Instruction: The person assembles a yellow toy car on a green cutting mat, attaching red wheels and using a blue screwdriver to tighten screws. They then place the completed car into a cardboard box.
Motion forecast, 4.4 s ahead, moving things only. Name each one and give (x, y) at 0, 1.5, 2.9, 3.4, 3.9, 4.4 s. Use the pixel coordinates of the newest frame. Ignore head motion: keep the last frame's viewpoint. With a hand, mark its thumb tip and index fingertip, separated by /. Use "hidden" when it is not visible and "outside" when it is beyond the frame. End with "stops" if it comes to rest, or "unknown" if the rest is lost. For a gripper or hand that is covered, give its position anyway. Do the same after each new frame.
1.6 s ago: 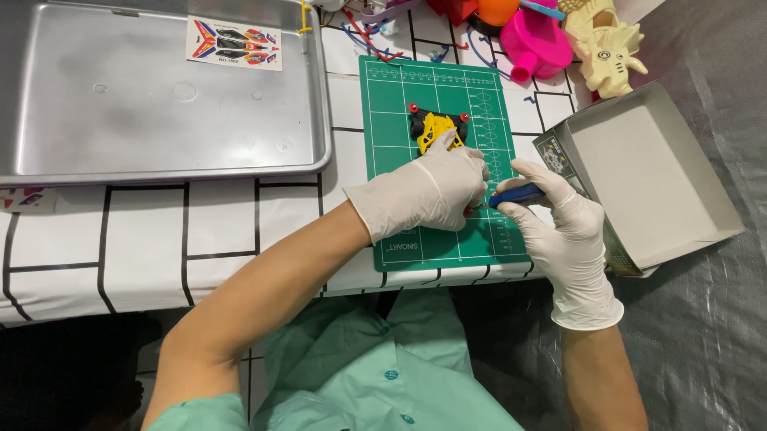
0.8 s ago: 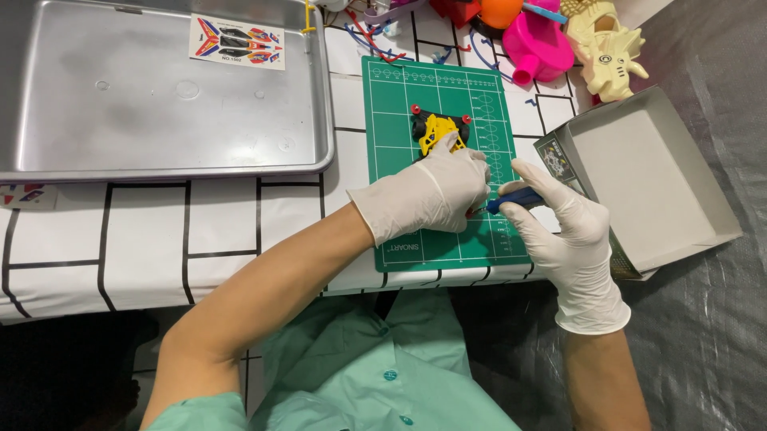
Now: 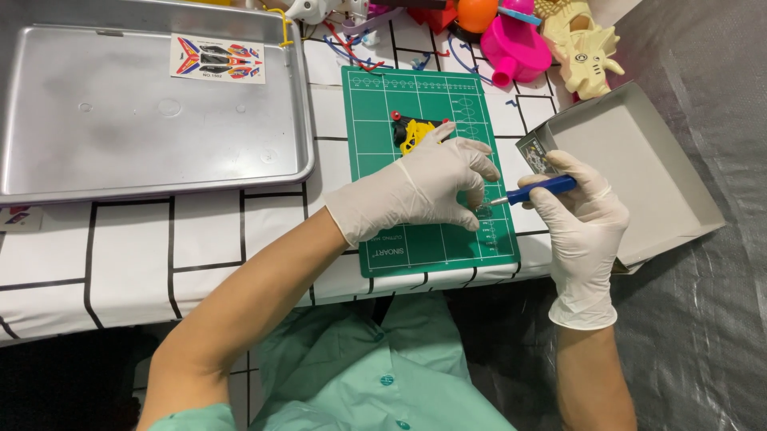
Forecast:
blue screwdriver: (532, 192) (547, 198) (551, 200) (554, 198) (553, 199) (546, 204)
left hand: (473, 234)/(464, 215) (486, 223)/(476, 209) (492, 207)/(481, 198) (486, 214)/(487, 192) (487, 203)/(484, 196) (454, 236)/(462, 208)
right hand: (531, 187)/(549, 156) (547, 194)/(572, 170) (547, 200)/(580, 182) (551, 199)/(585, 181) (552, 199)/(584, 181) (544, 204)/(572, 182)

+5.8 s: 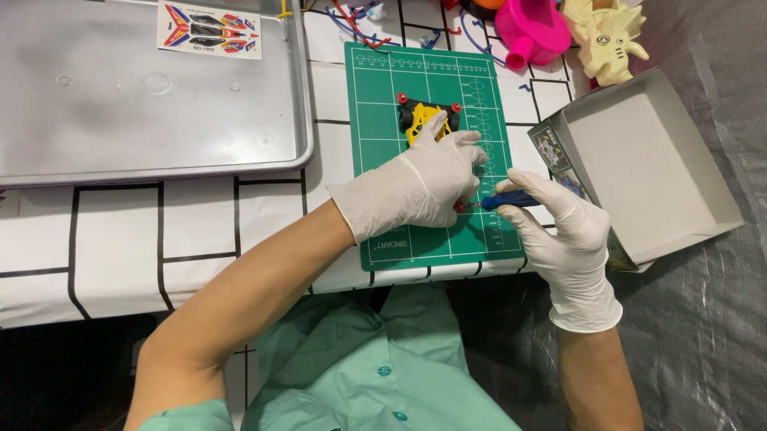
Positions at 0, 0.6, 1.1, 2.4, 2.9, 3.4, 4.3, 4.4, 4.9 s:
blue screwdriver: (503, 200) (495, 195) (528, 195) (557, 206) (542, 215) (534, 218) (538, 217) (539, 216) (545, 215)
left hand: (446, 211)/(458, 205) (448, 209)/(459, 202) (467, 221)/(463, 202) (485, 204)/(478, 189) (485, 190)/(471, 195) (482, 193)/(468, 195) (477, 212)/(475, 194) (479, 211)/(473, 194) (477, 206)/(467, 198)
right hand: (495, 202)/(511, 172) (487, 197)/(497, 172) (524, 200)/(548, 172) (554, 212)/(594, 185) (541, 217)/(570, 203) (534, 219)/(553, 202) (524, 214)/(562, 190) (525, 214)/(566, 188) (529, 215)/(579, 185)

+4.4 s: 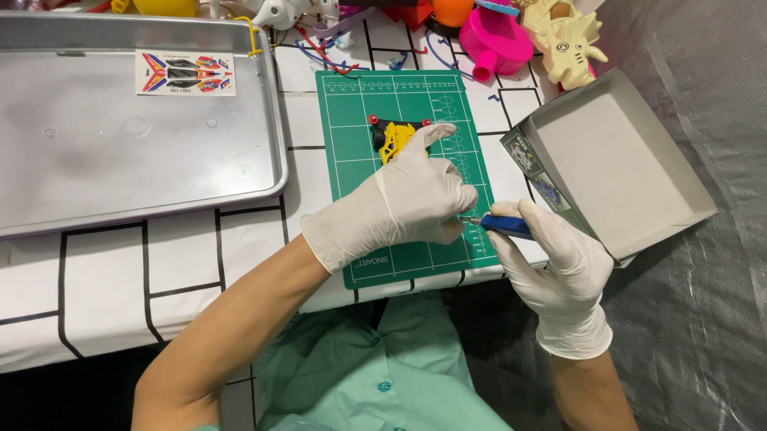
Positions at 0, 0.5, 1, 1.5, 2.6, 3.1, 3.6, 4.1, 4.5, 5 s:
blue screwdriver: (501, 225) (507, 223) (503, 222) (500, 223) (476, 213) (472, 213) (467, 213) (466, 217) (464, 216) (459, 217)
left hand: (455, 222)/(447, 206) (452, 217)/(441, 210) (457, 216)/(449, 211) (457, 219)/(450, 212) (420, 223)/(432, 213) stops
right hand: (491, 223)/(520, 197) (495, 223)/(532, 192) (491, 222)/(527, 195) (486, 221)/(517, 195) (466, 215)/(492, 182) (464, 216)/(485, 184) (461, 214)/(474, 182) (475, 217)/(477, 187) (477, 216)/(478, 194) (469, 218)/(471, 202)

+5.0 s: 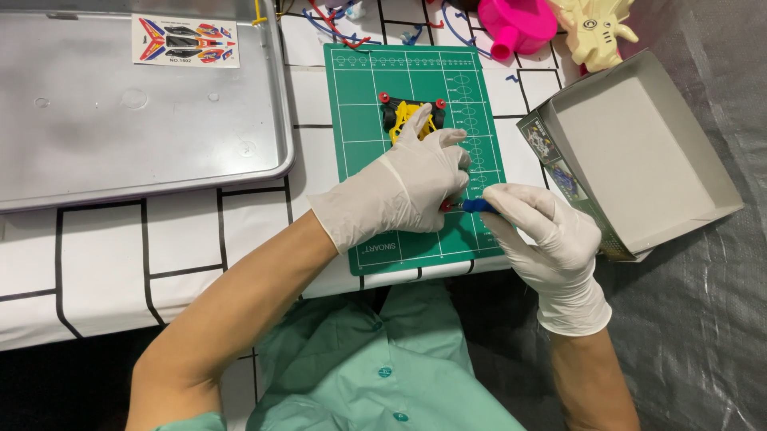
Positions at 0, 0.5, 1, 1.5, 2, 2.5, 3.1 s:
right hand: (486, 207)/(490, 191) (487, 208)/(494, 189) (477, 207)/(476, 191) (477, 203)/(469, 199) (473, 208)/(461, 189) (472, 208)/(462, 197) (469, 209)/(464, 203)

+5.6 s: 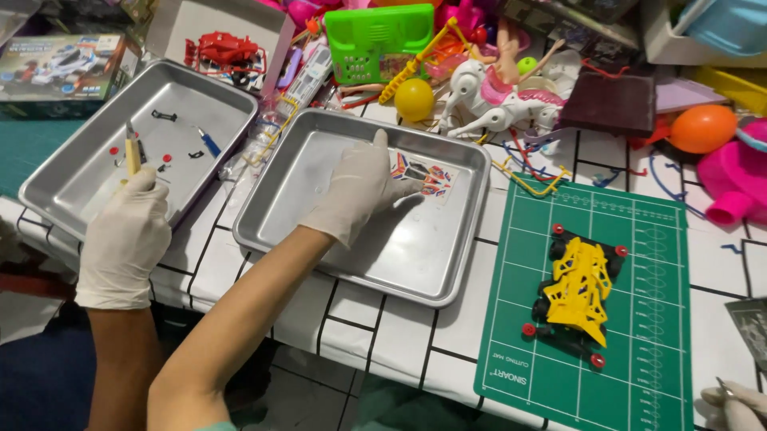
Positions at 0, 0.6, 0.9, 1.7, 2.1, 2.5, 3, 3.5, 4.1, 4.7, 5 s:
blue screwdriver: (727, 393) (727, 390) (721, 384) (669, 313) (699, 334) (699, 334) (699, 334) (699, 334) (704, 329) outside outside
colorful sticker sheet: (422, 177) (380, 104) (349, 132) (671, 340) outside outside outside outside stops
left hand: (425, 192)/(382, 139) (336, 87)/(335, 96) (312, 124)/(307, 96) (509, 244)/(512, 211) (651, 321)/(661, 290) (610, 349)/(623, 328) (532, 352)/(550, 333) (526, 338)/(539, 332) (531, 340)/(544, 332) (529, 341)/(537, 325) (528, 341)/(535, 325)
right hand: (726, 399)/(709, 387) (736, 397)/(723, 381) (729, 393)/(718, 378) (671, 328)/(667, 307) outside outside outside outside (699, 336)/(693, 312) outside outside

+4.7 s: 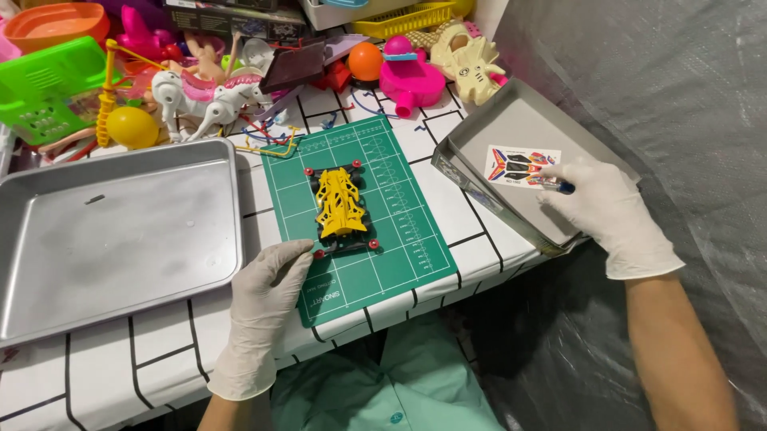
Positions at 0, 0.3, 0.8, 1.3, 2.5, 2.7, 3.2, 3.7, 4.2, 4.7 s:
blue screwdriver: (556, 186) (556, 157) (579, 121) (586, 123) (512, 192) (471, 181) (407, 172) (432, 172) (428, 170) (365, 151)
yellow toy car: (340, 207) (340, 207) (340, 207) (340, 207) (312, 191) (278, 176) (360, 186) (373, 202) (373, 207) (366, 210)
gray cardboard box tray: (537, 162) (529, 156) (529, 154) (518, 181) (463, 241) (431, 232) (364, 232) (371, 228) stops
left hand: (309, 261)/(308, 246) (309, 261)/(307, 246) (306, 260)/(304, 246) (307, 238)/(288, 208) (312, 189)/(284, 172) (290, 174)/(254, 152) (380, 181)/(309, 146) (389, 197)/(320, 162) (385, 206)/(332, 162) (336, 190)/(319, 163)
right hand: (543, 191)/(546, 167) (547, 162)/(555, 132) (581, 125)/(579, 113) (581, 128)/(565, 119) (513, 199)/(492, 181) (474, 188)/(453, 169) (406, 180)/(393, 162) (410, 177)/(411, 159) (412, 178)/(405, 160) (366, 158)/(348, 137)

